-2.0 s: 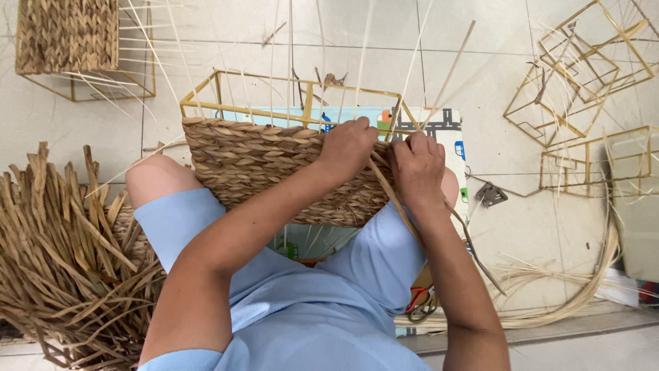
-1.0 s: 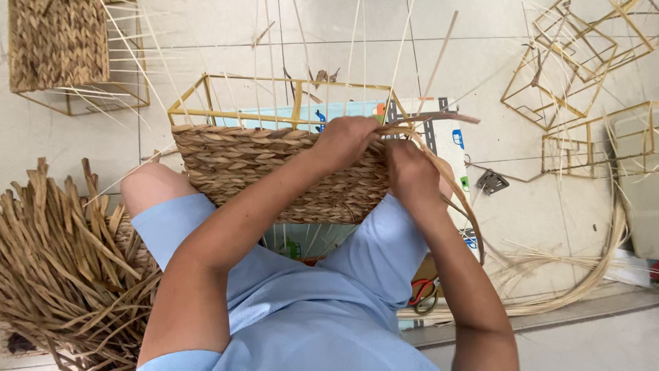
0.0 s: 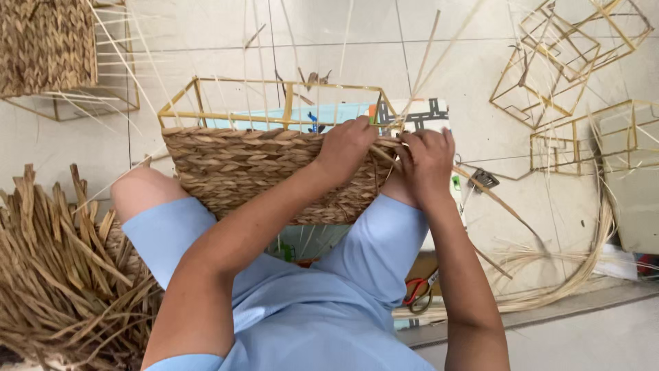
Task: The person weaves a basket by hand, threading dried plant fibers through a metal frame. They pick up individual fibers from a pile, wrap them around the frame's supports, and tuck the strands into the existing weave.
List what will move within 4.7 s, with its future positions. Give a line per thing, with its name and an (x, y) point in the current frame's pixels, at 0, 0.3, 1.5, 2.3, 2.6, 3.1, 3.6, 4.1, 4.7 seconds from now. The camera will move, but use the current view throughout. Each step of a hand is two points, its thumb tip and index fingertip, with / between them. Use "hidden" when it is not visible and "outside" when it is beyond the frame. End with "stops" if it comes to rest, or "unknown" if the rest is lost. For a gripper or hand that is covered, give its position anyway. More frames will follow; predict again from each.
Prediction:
long tan dried fiber strand: (496, 199) (397, 159) (427, 121) (469, 152) (485, 154) (481, 145) (491, 167) (444, 177) (452, 231)
short brown dried fiber strand: (474, 247) (483, 256) (455, 205) (395, 150) (392, 149) (396, 150) (413, 184) (409, 185) hidden
left hand: (365, 141)/(368, 138) (372, 135)/(369, 131) (385, 137)/(380, 132) (388, 126)/(393, 124) (391, 135)/(389, 132) (393, 135)/(389, 135) (393, 141)/(390, 135) (391, 134)/(394, 131) (385, 149)/(386, 134)
right hand: (399, 147)/(403, 134) (405, 156)/(410, 157) (392, 158)/(390, 168) (389, 159)/(397, 158) (409, 154)/(409, 152) (403, 160)/(406, 159) (408, 127)/(412, 129) (408, 149)/(412, 135) (396, 144)/(396, 136)

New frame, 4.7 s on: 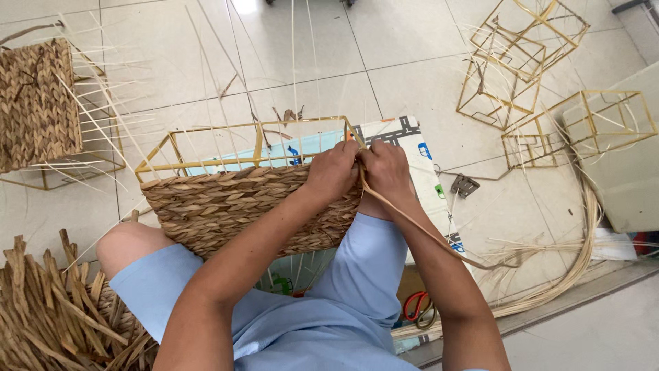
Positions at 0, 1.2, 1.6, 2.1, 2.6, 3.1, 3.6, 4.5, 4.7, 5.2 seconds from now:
long tan dried fiber strand: (427, 233) (439, 246) (409, 268) (371, 146) (394, 140) (404, 131) (415, 149) (417, 137) (392, 146) (366, 159)
short brown dried fiber strand: hidden (388, 186) (393, 197) (389, 191) (396, 194) (397, 195) (399, 192) (413, 199) (411, 196) (443, 220)
left hand: (353, 166)/(351, 152) (361, 155)/(356, 143) (354, 157)/(354, 146) (351, 157)/(353, 145) (354, 159)/(354, 149) (359, 157)/(356, 147) (355, 155)/(356, 146) (361, 151)/(360, 144) (361, 155)/(359, 148) (365, 145)/(359, 142)
right hand: (361, 159)/(359, 152) (369, 155)/(362, 150) (373, 155)/(369, 149) (379, 137)/(380, 135) (420, 127)/(418, 113) (441, 113)/(444, 110) (467, 136)/(467, 122) (458, 114)/(458, 126) (380, 146)/(380, 141) (371, 187)/(374, 184)

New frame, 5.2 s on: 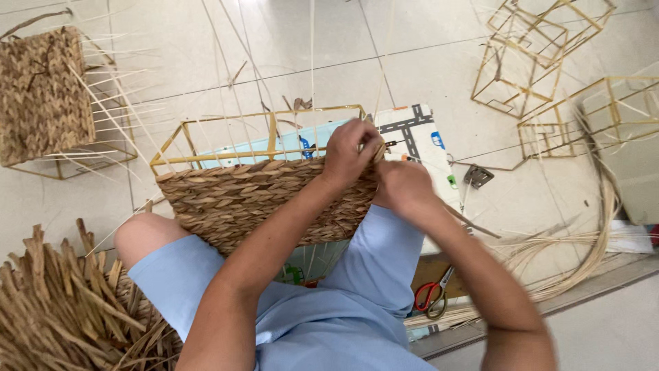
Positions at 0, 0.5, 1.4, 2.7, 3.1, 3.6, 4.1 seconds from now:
long tan dried fiber strand: (381, 151) (343, 228) (355, 240) (341, 235) (352, 236) (355, 234) (361, 233)
short brown dried fiber strand: (458, 216) (443, 189) (489, 139) (371, 135) (389, 122) (392, 122) (385, 117)
left hand: (380, 138)/(374, 134) (375, 158)/(376, 154) (369, 153)/(375, 144) (357, 132)/(373, 124) (368, 126)/(373, 125) (368, 148)/(374, 138) (377, 156)/(375, 150)
right hand: (385, 180)/(388, 178) (387, 175)/(385, 169) (397, 140)/(399, 137) (383, 140)/(385, 132) stops

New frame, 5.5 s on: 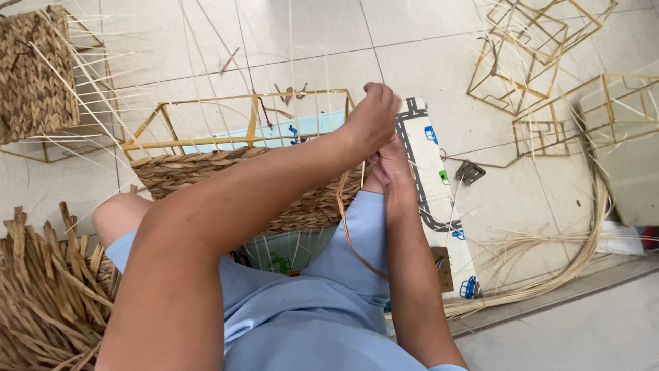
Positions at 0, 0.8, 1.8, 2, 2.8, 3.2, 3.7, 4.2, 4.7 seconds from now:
long tan dried fiber strand: (345, 227) (341, 224) (375, 198) (374, 200) (321, 202) (334, 146) (337, 140) (343, 135) (275, 196)
short brown dried fiber strand: hidden (328, 151) (296, 232) (304, 223) (317, 238) (329, 208) (338, 195) (348, 182) (358, 167)
left hand: (374, 128)/(378, 107) (294, 176)/(307, 159) (344, 135)/(343, 111) (352, 137)/(352, 130) (333, 152)/(337, 136) (317, 156)/(319, 151) (326, 137)/(325, 132) (333, 134)/(334, 110) (333, 170)/(338, 158)
right hand: (368, 130)/(370, 123) (374, 143)/(374, 133) (361, 142)/(356, 136) (361, 143)/(354, 134) (351, 132)/(345, 127) (348, 136)/(343, 129) (353, 122)/(360, 116) (347, 142)/(345, 136) (334, 133)/(332, 127)

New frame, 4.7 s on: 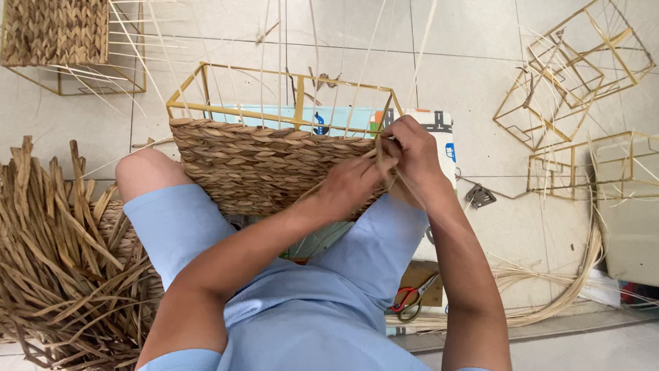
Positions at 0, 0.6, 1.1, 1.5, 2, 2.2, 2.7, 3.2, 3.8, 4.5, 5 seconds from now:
long tan dried fiber strand: (314, 190) (246, 272) (277, 259) (274, 261) (347, 127) (324, 165) (300, 217) (284, 187) (340, 181) (246, 171) (220, 199)
short brown dried fiber strand: (402, 180) (368, 155) hidden hidden hidden hidden (356, 169) (344, 147) (354, 155) (350, 145) (333, 132)
left hand: (379, 179)/(389, 168) (344, 159)/(347, 152) (355, 161)/(374, 145) (355, 151)/(374, 140) (333, 141)/(339, 130) (350, 158)/(359, 146) (364, 195)/(373, 165) (344, 156)/(357, 148) (351, 215)/(362, 198) (325, 146)/(326, 141) (336, 137)/(337, 135)
right hand: (386, 141)/(386, 135) (389, 135)/(387, 130) (388, 144)/(387, 137) (387, 140)/(395, 131) (368, 139)/(373, 139) (378, 138)/(379, 136) (367, 139)/(368, 135) (366, 141)/(369, 137) (365, 141)/(369, 137) (369, 142)/(367, 138) (370, 139)/(370, 133)

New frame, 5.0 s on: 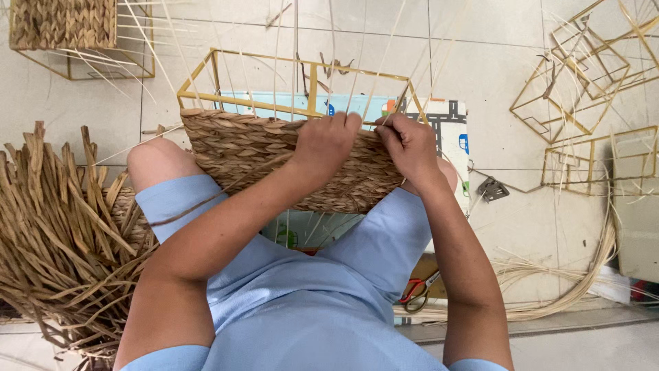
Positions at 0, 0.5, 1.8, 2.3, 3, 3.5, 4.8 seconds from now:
partly woven basket on gold metal frame: (292, 147) (293, 148) (309, 149) (321, 133) (314, 138) (303, 145) (299, 154)
long tan dried fiber strand: (227, 193) (230, 185) (319, 191) (320, 183) (300, 203) hidden hidden
short brown dried fiber strand: (341, 125) (323, 112) hidden (333, 136) (332, 146) hidden hidden
golden dried fiber strand: hidden hidden hidden hidden (268, 179) (243, 178) (322, 142)
left hand: (344, 130)/(345, 128) (344, 159)/(348, 150) (299, 155)/(300, 150) (93, 232)/(87, 235) (229, 188)/(232, 179) (347, 150)/(346, 145) (305, 123)/(304, 115)
right hand: (379, 132)/(379, 126) (362, 133)/(366, 131) (369, 128)/(368, 125) (390, 142)/(390, 140) (347, 165)/(350, 158) (382, 136)/(385, 122) (342, 136)/(346, 131)

